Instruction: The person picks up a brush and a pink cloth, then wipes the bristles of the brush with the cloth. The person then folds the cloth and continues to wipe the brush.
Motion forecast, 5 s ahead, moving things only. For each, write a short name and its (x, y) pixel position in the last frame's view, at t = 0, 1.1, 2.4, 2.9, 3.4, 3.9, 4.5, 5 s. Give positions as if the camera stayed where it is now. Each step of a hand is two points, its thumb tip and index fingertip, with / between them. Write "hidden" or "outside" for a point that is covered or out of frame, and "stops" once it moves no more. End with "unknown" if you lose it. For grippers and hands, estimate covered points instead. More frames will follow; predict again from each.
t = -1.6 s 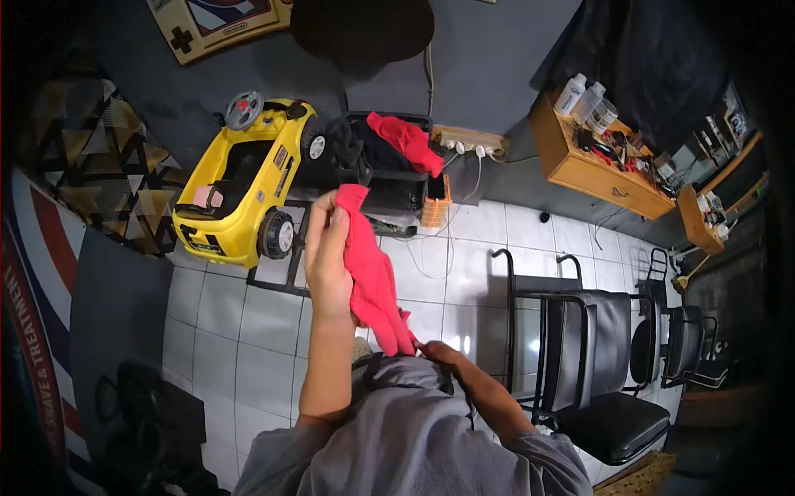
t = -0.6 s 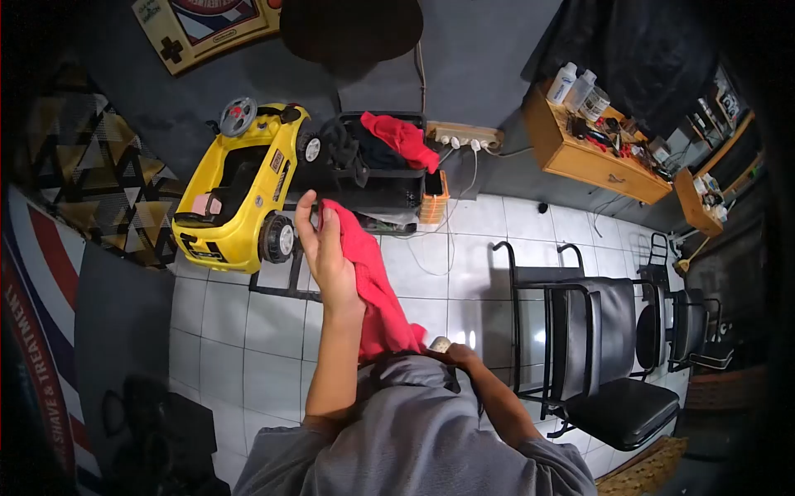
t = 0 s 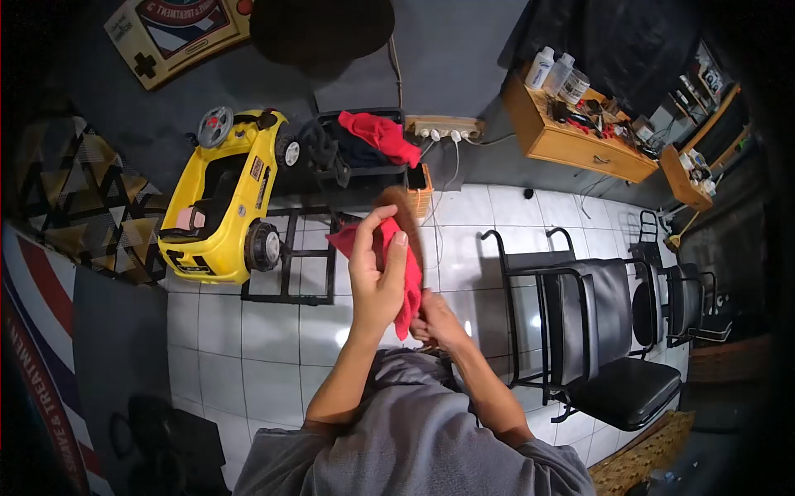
pink-red cloth: (395, 263) (363, 265) (350, 267) (398, 293) (384, 333) (387, 339) (383, 305) (383, 280)
wooden brush: (412, 242) hidden (418, 310) (421, 265) (395, 286) (422, 304) (444, 256) (430, 290)
left hand: (402, 235)/(392, 209) (330, 218)/(331, 204) (311, 238)/(287, 223) (395, 299)/(387, 287) (384, 352)/(373, 339) (341, 348)/(346, 338) (336, 289)/(346, 281) (351, 349)/(357, 344)
right hand: (422, 292)/(418, 318) (393, 322)/(406, 337) (431, 323)/(441, 332) (411, 314)/(411, 299) (423, 325)/(425, 328) (439, 340)/(448, 341) (445, 292)/(447, 291) (452, 323)/(453, 320)

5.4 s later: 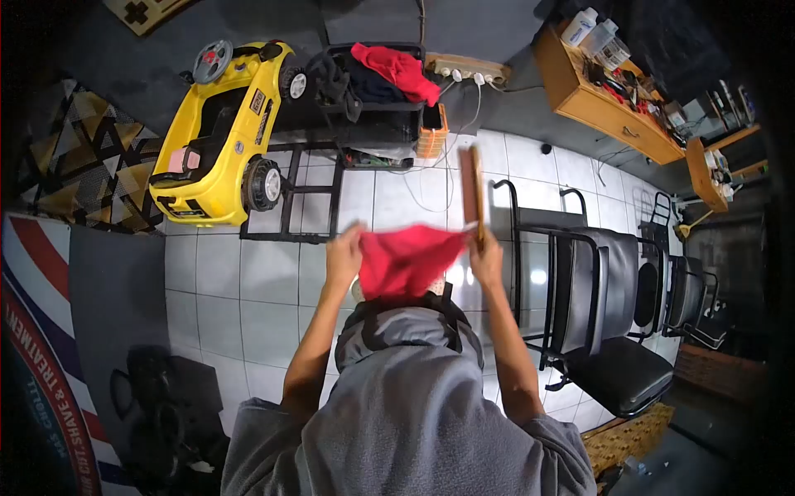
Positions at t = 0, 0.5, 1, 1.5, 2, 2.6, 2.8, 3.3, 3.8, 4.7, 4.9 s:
pink-red cloth: (405, 258) (404, 235) (405, 237) (397, 258) (402, 259) (395, 263) (410, 269) (460, 283) (428, 263) (455, 245) (449, 255)
wooden brush: (472, 198) (436, 270) (533, 194) (445, 268) (485, 258) (499, 285) (447, 292) (544, 306) (501, 298) (512, 286) (505, 291)
left hand: (353, 240)/(361, 228) (359, 307)/(364, 305) (341, 216)/(354, 189) (355, 296)/(361, 292) (360, 248)/(366, 239) (389, 256)/(392, 241) (413, 270)/(418, 250) (405, 283)/(409, 277) (411, 280)/(414, 262) (382, 280)/(376, 275) (385, 274)/(383, 268)
right hand: (472, 241)/(474, 239) (463, 292)/(465, 291) (504, 227)/(504, 217) (454, 299)/(460, 291) (500, 260)/(470, 254) (473, 279)/(478, 264) (427, 289)/(433, 259) (494, 283)/(503, 255) (462, 296)/(466, 275) (510, 258)/(514, 249) (516, 254)/(519, 250)

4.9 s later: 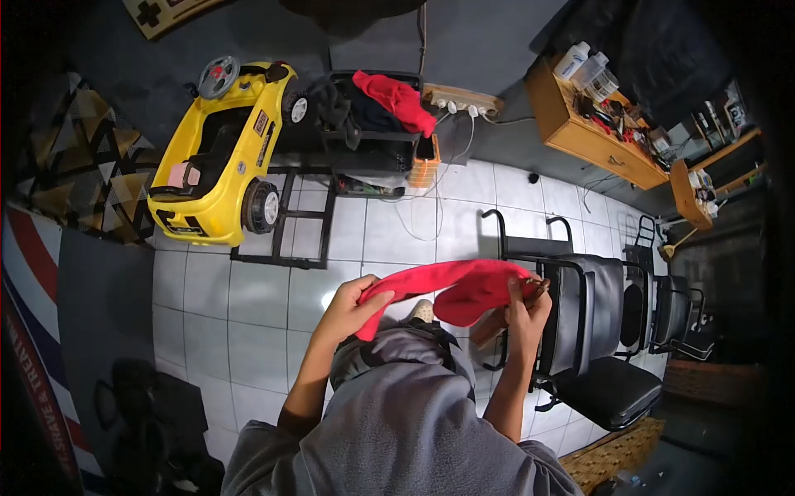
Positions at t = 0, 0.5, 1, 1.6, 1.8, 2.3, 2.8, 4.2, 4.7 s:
pink-red cloth: (452, 283) (447, 289) (443, 291) (435, 277) (417, 275) (438, 265) (427, 297) (431, 276) (452, 277)
wooden brush: (503, 315) (492, 318) (485, 315) (453, 315) (443, 320) (457, 325) (457, 315) (540, 302) (553, 305)
left hand: (393, 300)/(389, 295) (421, 301)/(425, 275) (419, 289)/(425, 282) (430, 289)/(438, 277) (425, 286)/(432, 272) (432, 292)/(437, 274) (423, 275)/(438, 264) (327, 244)/(329, 236) (345, 254)/(348, 245)
right hand: (513, 282)/(516, 277) (494, 291)/(501, 296) (481, 290)/(485, 284) (440, 304)/(450, 290) (432, 311)/(439, 288) (439, 318)/(442, 288) (435, 316)/(445, 303) (526, 293)/(534, 288) (540, 299)/(545, 288)

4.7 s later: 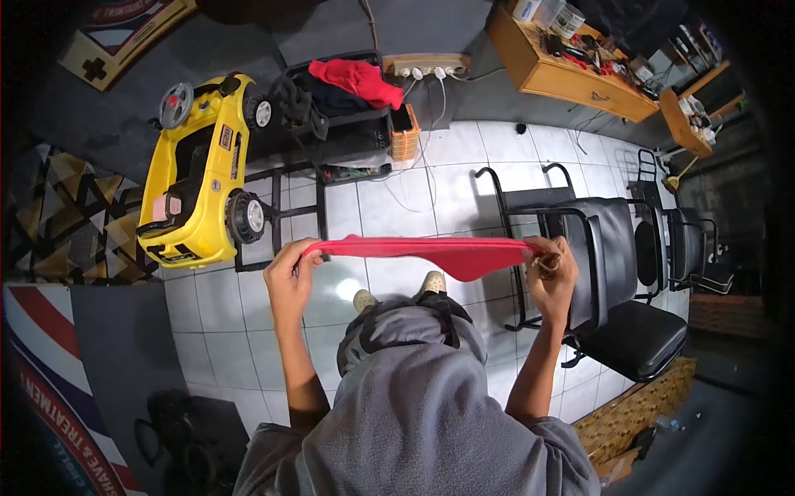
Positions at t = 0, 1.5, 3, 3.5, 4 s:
pink-red cloth: (426, 252) (398, 255) (421, 251) (415, 241) (412, 238)
wooden brush: (547, 263) (507, 274) (454, 277) (448, 278) (436, 275)
left hand: (314, 250)/(314, 240) (311, 270)/(313, 261) (417, 266)/(415, 247) (417, 264)/(416, 246) (408, 262)/(405, 246)
right hand: (531, 259)/(534, 246) (484, 270)/(485, 264) (435, 269)/(439, 257) (429, 263)/(434, 255) (424, 270)/(423, 255)

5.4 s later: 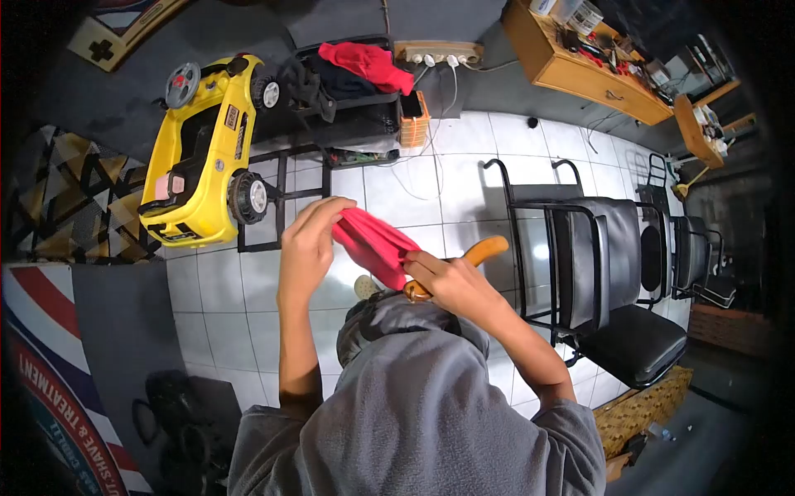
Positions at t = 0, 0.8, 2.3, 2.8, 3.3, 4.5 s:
pink-red cloth: (375, 246) (391, 226) (466, 243) (443, 234) (396, 249) (421, 321)
wooden brush: (470, 259) (502, 238) (471, 269) (479, 271) (452, 270) (517, 338)
left hand: (325, 220)/(347, 201) (334, 204)/(350, 181) (483, 255)/(473, 215) (449, 248)/(439, 214) (413, 239)/(391, 205) (376, 354)/(391, 336)
right hand: (421, 284)/(418, 270) (457, 249)/(444, 229) (451, 267)/(456, 252) (455, 260)/(468, 233) (451, 271)/(447, 260) (495, 350)/(485, 336)

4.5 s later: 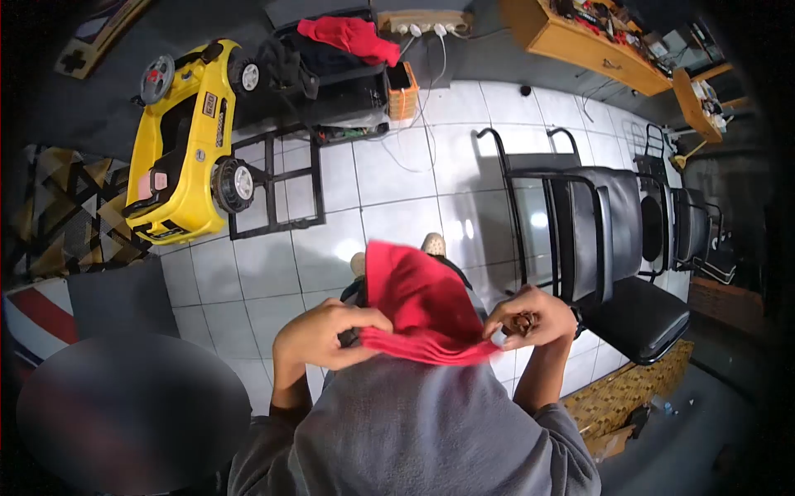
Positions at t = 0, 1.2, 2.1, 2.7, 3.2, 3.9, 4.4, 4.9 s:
pink-red cloth: (420, 310) (404, 260) (384, 204) (373, 238) (347, 249) (308, 263) (281, 280) (308, 262)
wooden brush: (524, 324) (483, 286) (458, 259) (475, 249) (453, 254) (404, 284) (364, 301) (377, 285)
left hand: (373, 347)/(388, 328) (371, 277)/(363, 269) (333, 224)/(320, 203) (334, 271)/(346, 225) (312, 291)/(323, 233) (277, 302)/(296, 241) (252, 306)/(270, 255) (284, 261)/(303, 251)
right hand: (500, 338)/(489, 323) (453, 260)/(452, 261) (437, 253)/(432, 227) (449, 244)/(456, 213) (424, 253)/(422, 241) (367, 283)/(360, 251) (333, 291)/(323, 262) (336, 263)/(344, 260)

